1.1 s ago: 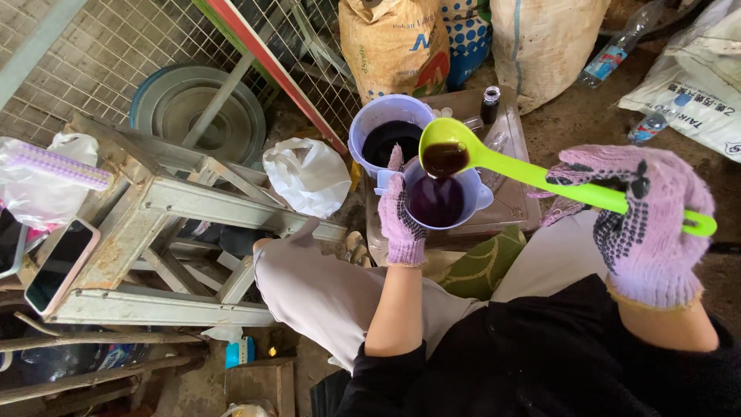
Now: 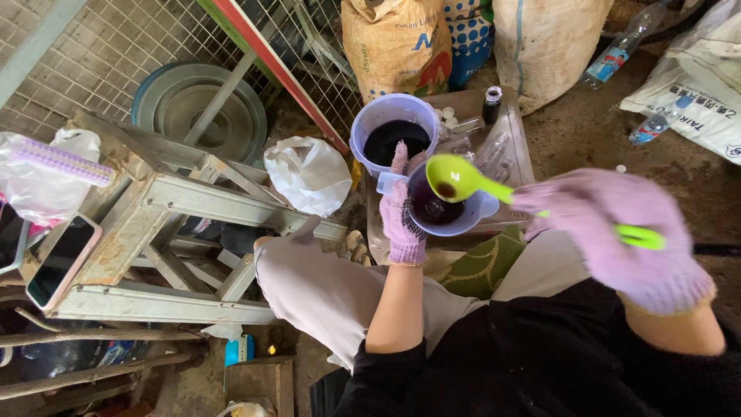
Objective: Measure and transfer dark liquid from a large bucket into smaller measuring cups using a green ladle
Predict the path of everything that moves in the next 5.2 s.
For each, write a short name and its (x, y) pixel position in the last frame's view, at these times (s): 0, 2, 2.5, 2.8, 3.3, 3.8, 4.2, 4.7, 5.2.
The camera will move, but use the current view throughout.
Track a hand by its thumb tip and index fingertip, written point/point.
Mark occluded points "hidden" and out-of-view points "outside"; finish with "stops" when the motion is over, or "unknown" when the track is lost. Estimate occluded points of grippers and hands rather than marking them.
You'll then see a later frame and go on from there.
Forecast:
green plastic ladle: (515, 199) hidden hidden hidden (485, 212) (463, 227) (467, 223) (492, 179) (425, 139)
translucent purple measuring cup: (442, 197) (452, 197) (455, 194) (454, 195) (450, 204) (452, 207) (446, 210) (385, 180) (366, 193)
left hand: (419, 186)/(407, 173) (406, 165)/(419, 145) (422, 148)/(429, 146) (419, 145)/(425, 157) (422, 182)/(420, 178) (416, 185)/(425, 190) (415, 157)/(427, 175) (349, 173)/(349, 158) (324, 176)/(342, 198)

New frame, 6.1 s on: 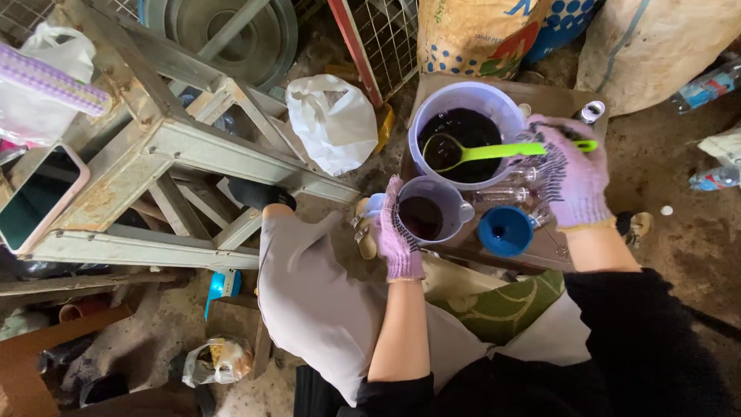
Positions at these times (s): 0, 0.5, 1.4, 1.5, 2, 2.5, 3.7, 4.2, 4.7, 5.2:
green plastic ladle: (500, 151) (536, 169) (581, 332) (611, 353) (611, 333) (629, 343) (621, 365) (635, 364) (620, 345) (598, 323)
translucent purple measuring cup: (426, 211) (434, 216) (531, 280) (547, 292) (565, 321) (566, 312) (549, 295) (544, 281) (554, 284) (524, 239)
left hand: (379, 210)/(389, 191) (403, 191)/(399, 186) (511, 259)/(486, 199) (521, 273)/(493, 209) (572, 303)/(566, 240) (537, 283)/(547, 233) (525, 263)/(534, 219) (505, 249)/(516, 208) (515, 245)/(538, 209) (472, 210)/(483, 194)
right hand: (539, 133)/(540, 123) (597, 146)/(590, 137) (591, 352)/(570, 325) (614, 366)/(601, 341) (654, 332)/(632, 306) (686, 333)/(653, 324) (626, 354)/(602, 351) (659, 341)/(621, 346) (630, 335)/(614, 325) (624, 327)/(618, 294)

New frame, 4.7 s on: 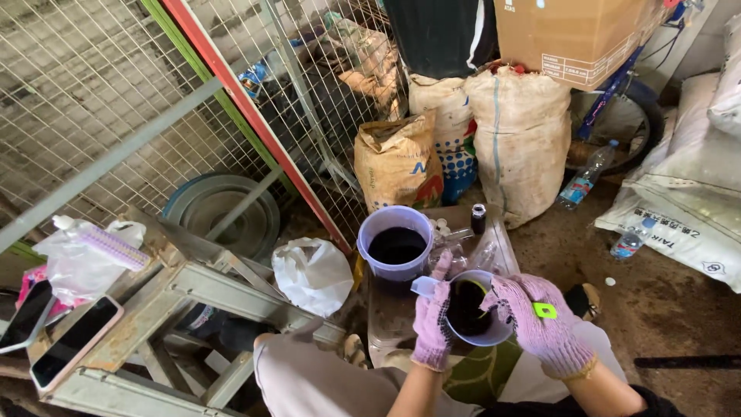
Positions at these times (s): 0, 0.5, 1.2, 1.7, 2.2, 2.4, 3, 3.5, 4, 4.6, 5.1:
green plastic ladle: (498, 305) (485, 300) (479, 303) (480, 310) (480, 305) (477, 304) (499, 290) (504, 282) (521, 285) (477, 309) (477, 310)
translucent purple measuring cup: (476, 307) (465, 300) (453, 296) (454, 303) (457, 305) (450, 296) (439, 293) (438, 293) (437, 290) (444, 296) (454, 305)
left hand: (438, 284)/(444, 257) (418, 286)/(424, 275) (434, 282)/(422, 249) (426, 287)/(420, 272) (425, 286)/(424, 277) (421, 284)/(415, 264) (404, 277)/(399, 255) (424, 281)/(400, 253) (428, 280)/(405, 251) (415, 259)/(418, 260) (425, 278)/(425, 287)
right hand: (499, 295)/(488, 293) (498, 295)/(485, 275) (473, 299)/(464, 297) (470, 318)/(465, 313) (478, 301)/(464, 299) (470, 295)/(464, 299) (551, 274)/(538, 260) (540, 275)/(516, 266) (627, 348)/(567, 320) (480, 300)/(472, 294) (485, 309)/(475, 293)

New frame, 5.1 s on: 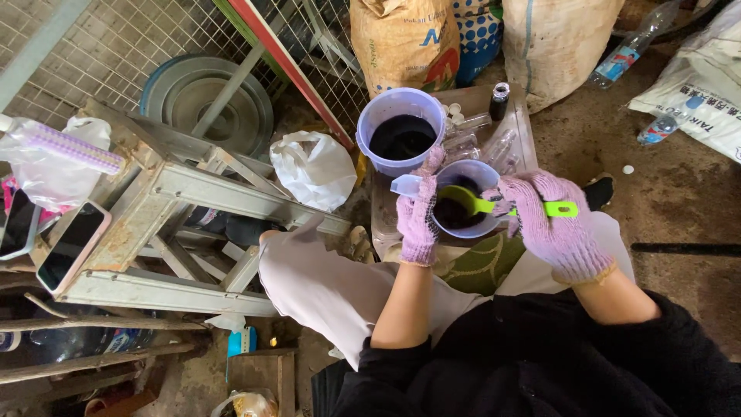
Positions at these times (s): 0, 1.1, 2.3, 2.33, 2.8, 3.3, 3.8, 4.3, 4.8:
green plastic ladle: (496, 207) (499, 213) (502, 214) (502, 214) (498, 217) (497, 205) (510, 195) (547, 183) (579, 178)
left hand: (434, 171)/(433, 180) (455, 164)/(459, 171) (445, 187)/(441, 192) (444, 188)/(440, 192) (438, 189)/(432, 191) (433, 197)/(427, 183) (435, 188)/(436, 163) (425, 159)/(431, 157) (443, 184)/(424, 148)
right hand: (505, 206)/(495, 188) (513, 197)/(492, 201) (508, 200)/(500, 202) (510, 205)/(496, 205) (506, 208)/(485, 210) (504, 198)/(492, 207) (547, 152)/(536, 166) (621, 136)/(601, 141) (674, 163)/(671, 151)

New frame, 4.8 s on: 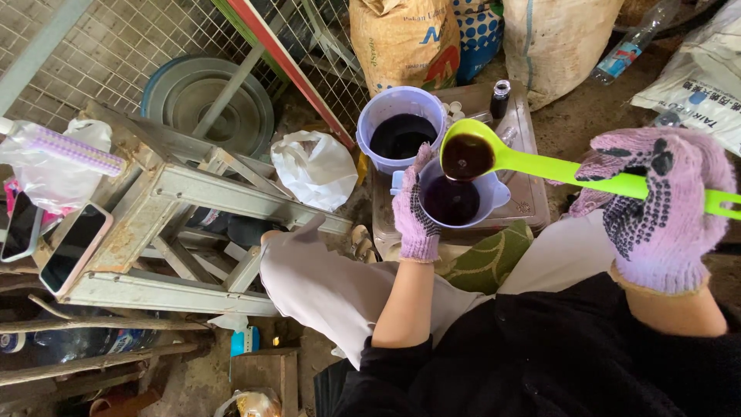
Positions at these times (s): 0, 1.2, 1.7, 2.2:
green plastic ladle: (579, 174) (542, 194) (475, 197) (503, 186)
translucent purple measuring cup: (455, 193) (452, 193) (446, 189) (437, 185)
left hand: (442, 181)/(423, 145) (433, 182)/(421, 149) (419, 179)/(404, 159) (416, 174)/(396, 145)
right hand: (674, 158)/(671, 147) (554, 171)/(537, 173) (472, 211)/(463, 193) (527, 167)/(529, 146)

